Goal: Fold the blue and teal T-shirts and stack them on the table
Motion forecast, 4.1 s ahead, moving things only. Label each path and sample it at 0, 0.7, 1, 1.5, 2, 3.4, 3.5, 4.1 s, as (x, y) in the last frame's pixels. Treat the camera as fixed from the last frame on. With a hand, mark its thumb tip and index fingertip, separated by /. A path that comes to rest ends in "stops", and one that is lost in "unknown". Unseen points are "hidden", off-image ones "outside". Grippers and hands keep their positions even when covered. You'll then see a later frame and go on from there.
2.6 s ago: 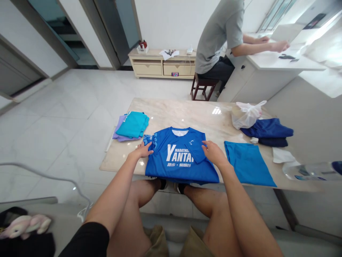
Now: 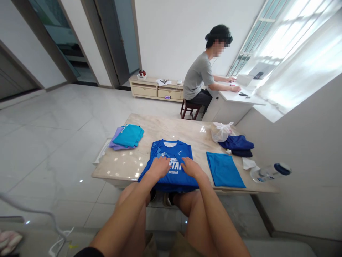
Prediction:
blue marathon T-shirt: (170, 164) (170, 164) (170, 164) (170, 164) (170, 164) (172, 166) (172, 163) (175, 144)
left hand: (171, 166)/(170, 162) (150, 222)/(157, 203) (149, 223)/(155, 203) (149, 219)/(155, 203) (147, 218)/(155, 203) (157, 147)/(154, 146) (157, 140)/(155, 140) (153, 127)/(151, 127)
right hand: (183, 163)/(182, 159) (184, 228)/(196, 207) (182, 232)/(194, 210) (189, 228)/(202, 209) (185, 227)/(198, 207) (188, 149)/(193, 150) (189, 143)/(194, 144) (199, 133)/(200, 132)

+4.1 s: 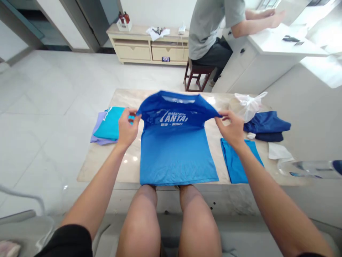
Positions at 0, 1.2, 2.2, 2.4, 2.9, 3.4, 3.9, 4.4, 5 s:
blue marathon T-shirt: (177, 137) (175, 158) (175, 158) (175, 158) (175, 158) (175, 158) (175, 158) (174, 154) (171, 156)
left hand: (141, 113)/(138, 113) (163, 232)/(170, 227) (149, 230)/(156, 223) (148, 230)/(156, 223) (159, 225)/(164, 221) (177, 226)/(184, 221) (182, 201)/(186, 197) (193, 170)/(192, 165) (207, 163)/(204, 156)
right hand: (216, 117)/(216, 115) (204, 226)/(197, 206) (204, 212)/(198, 200) (189, 185)/(185, 178) (196, 150)/(191, 147) (216, 145)/(210, 145) (213, 153)/(214, 150) (202, 156)/(207, 155) (199, 151)/(197, 154)

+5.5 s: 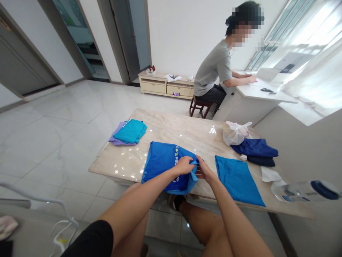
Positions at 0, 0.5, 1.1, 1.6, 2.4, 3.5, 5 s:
left hand: (194, 166)/(194, 168) (180, 174)/(181, 171) (162, 180)/(163, 176) (145, 165)/(147, 164) (158, 157)/(153, 158) (152, 156)/(153, 155) (155, 159)/(153, 158)
right hand: (196, 156)/(193, 164) (191, 142)/(190, 147) (170, 142)/(170, 145) (174, 153)/(174, 154) (174, 160)/(178, 163) (186, 160)/(189, 159) (168, 160)/(172, 160)

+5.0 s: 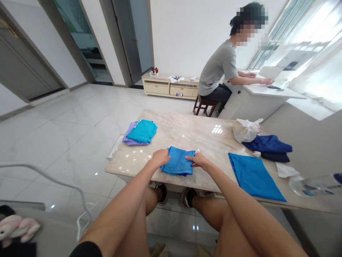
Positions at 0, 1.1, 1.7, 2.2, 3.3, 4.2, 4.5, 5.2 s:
blue marathon T-shirt: (178, 161) hidden (263, 169) (258, 176) stops
left hand: (170, 157)/(167, 156) (202, 162)/(201, 161) (204, 160)/(201, 159) (217, 167)/(213, 166) (159, 231)/(166, 209) (167, 196)/(169, 198) stops

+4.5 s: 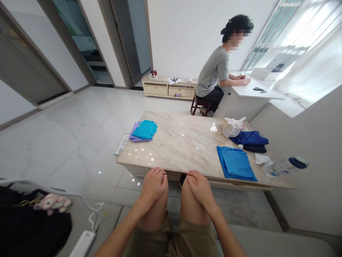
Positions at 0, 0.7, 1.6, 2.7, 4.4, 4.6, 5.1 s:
teal T-shirt: (145, 129) (145, 129) (145, 129) (145, 129) (170, 151) (174, 147) (181, 125)
left hand: (164, 175)/(166, 177) (164, 175)/(166, 177) (163, 176)/(160, 173) (150, 148)/(151, 147) (151, 126)/(149, 131) (151, 119)/(147, 125) (140, 100)/(141, 100)
right hand: (190, 176)/(186, 174) (192, 175)/(191, 177) (195, 176)/(194, 176) (196, 174)/(194, 176) (202, 147)/(197, 144) (209, 130)/(205, 129) (239, 94)/(236, 105)

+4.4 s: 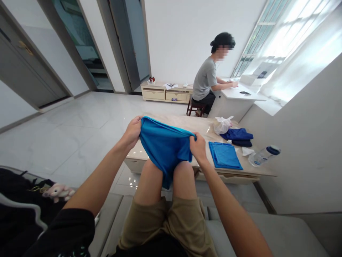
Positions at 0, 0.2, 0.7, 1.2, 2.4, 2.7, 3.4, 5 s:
teal T-shirt: (166, 145) (170, 141) (175, 121) (183, 95) (172, 142) (173, 141) (181, 139) (176, 137)
left hand: (149, 117)/(148, 122) (149, 111)/(146, 117) (141, 97)/(141, 98) (154, 84)/(159, 83) (187, 139)/(186, 144) (183, 136)/(184, 140) (159, 115)/(160, 117) unknown
right hand: (191, 136)/(187, 135) (194, 120)/(193, 121) (214, 92)/(215, 101) (214, 77)/(216, 87) (193, 136)/(195, 133) (177, 149)/(178, 144) (203, 126)/(201, 126) (208, 112)/(205, 114)

